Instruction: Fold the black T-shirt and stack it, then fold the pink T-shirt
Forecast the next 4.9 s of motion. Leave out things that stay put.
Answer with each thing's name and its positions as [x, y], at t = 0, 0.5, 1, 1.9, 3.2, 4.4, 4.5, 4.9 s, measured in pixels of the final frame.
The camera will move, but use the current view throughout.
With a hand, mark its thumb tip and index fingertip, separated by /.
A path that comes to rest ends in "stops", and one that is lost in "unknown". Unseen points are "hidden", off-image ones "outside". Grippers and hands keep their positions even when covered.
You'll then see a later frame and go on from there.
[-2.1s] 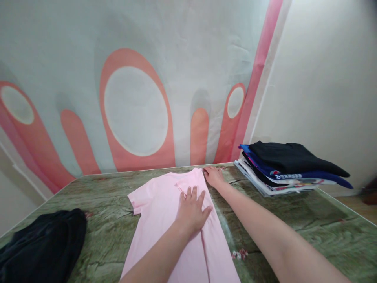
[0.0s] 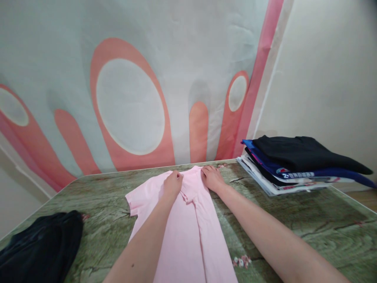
pink T-shirt: [178, 223] [179, 224] [179, 228] [178, 235] [177, 238] [177, 264] [178, 270] [177, 275]
left hand: [181, 177]/[181, 179] [185, 177]/[190, 174] [192, 185]/[195, 178] [193, 195]/[198, 191] [202, 193]/[204, 192] [208, 216]/[213, 202] [212, 223]/[216, 208] [216, 230]/[218, 210]
right hand: [203, 173]/[201, 172] [202, 173]/[199, 171] [202, 183]/[195, 178] [203, 234]/[193, 226] [204, 261]/[201, 263] outside outside outside

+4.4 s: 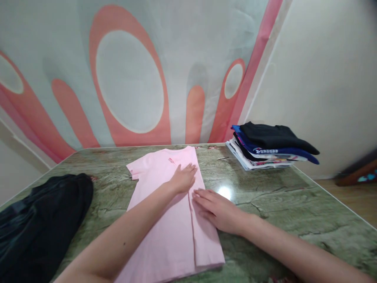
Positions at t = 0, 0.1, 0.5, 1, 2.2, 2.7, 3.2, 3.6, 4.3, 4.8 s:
pink T-shirt: [171, 206] [172, 209] [172, 209] [170, 206] [166, 198] [163, 199] [162, 203] [164, 201] [167, 194] [170, 194]
left hand: [196, 181]/[201, 173] [199, 185]/[203, 176] [202, 189]/[204, 177] [203, 184]/[204, 173] [207, 240]/[214, 229] [209, 249]/[217, 240] [207, 255]/[212, 252] [212, 260]/[213, 253] [198, 194]/[199, 182] [198, 200]/[199, 183]
right hand: [203, 225]/[191, 212] [205, 231]/[193, 219] [207, 252]/[195, 247] [215, 265]/[207, 271] [196, 158]/[195, 153] [195, 180]/[191, 171] [198, 214]/[189, 197] [194, 172]/[192, 163] [195, 162]/[192, 156] [196, 158]/[194, 153]

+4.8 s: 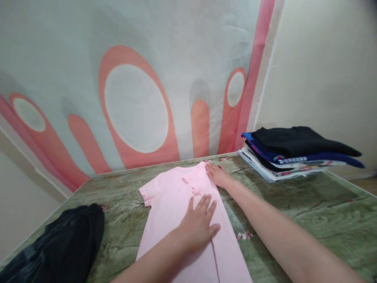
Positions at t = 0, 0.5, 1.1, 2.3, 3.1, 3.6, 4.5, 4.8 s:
pink T-shirt: [186, 220] [188, 218] [188, 219] [187, 232] stops
left hand: [221, 226]/[218, 204] [221, 228]/[219, 209] [219, 231]/[222, 216] [221, 234]/[216, 208] [223, 236]/[215, 207] [221, 235]/[214, 207] [204, 211]/[211, 200] [209, 213]/[208, 196]
right hand: [208, 172]/[205, 167] [209, 186]/[204, 171] [207, 173]/[206, 166] [222, 198]/[215, 187] [222, 214]/[213, 198] [207, 172]/[204, 166] outside/[211, 252] [228, 238]/[215, 222]

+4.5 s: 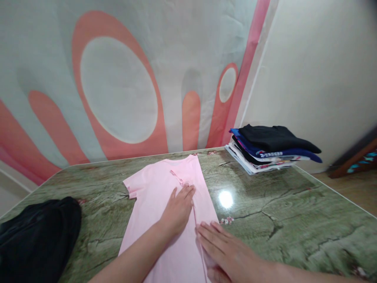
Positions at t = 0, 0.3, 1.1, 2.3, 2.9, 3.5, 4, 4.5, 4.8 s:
left hand: [190, 202]/[198, 191] [195, 203]/[195, 187] [197, 212]/[196, 189] [200, 218]/[200, 198] [196, 208]/[200, 194] [195, 205]/[198, 190] [197, 207]/[200, 210] [205, 222]/[203, 226] [205, 225]/[204, 227]
right hand: [211, 266]/[196, 238] [212, 225]/[201, 211] [207, 219]/[196, 207] [212, 200]/[203, 189] [209, 237]/[198, 214] [209, 231]/[202, 216] [211, 224]/[204, 213] [214, 208]/[208, 198] [218, 203]/[209, 197]

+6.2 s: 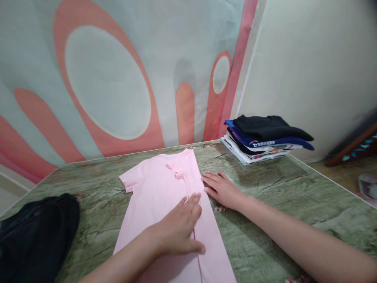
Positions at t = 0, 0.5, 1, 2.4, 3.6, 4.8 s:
pink T-shirt: [168, 211] [168, 211] [168, 211] [161, 212] [171, 197] [170, 201]
left hand: [206, 258]/[204, 214] [205, 258]/[204, 221] [207, 263]/[204, 221] [206, 265]/[203, 221] [171, 163]/[169, 164] [177, 155]/[174, 153]
right hand: [207, 189]/[201, 180] [206, 187]/[199, 176] [204, 191]/[198, 180] [186, 173]/[180, 167] [193, 171]/[186, 174] [190, 177]/[183, 178]

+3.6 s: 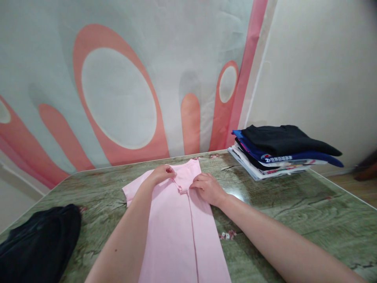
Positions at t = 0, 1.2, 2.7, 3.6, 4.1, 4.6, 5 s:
pink T-shirt: [172, 219] [171, 224] stops
left hand: [175, 176]/[173, 177] [182, 167]/[179, 165] [191, 183]/[195, 181] [189, 191]/[188, 187] [193, 190]/[197, 187] [191, 195]/[195, 197] [192, 198]/[196, 201]
right hand: [197, 186]/[190, 189] [194, 192]/[187, 194] [203, 180]/[196, 177] [206, 179]/[195, 173] [204, 177]/[196, 173] [204, 177]/[196, 172] [194, 185]/[187, 179]

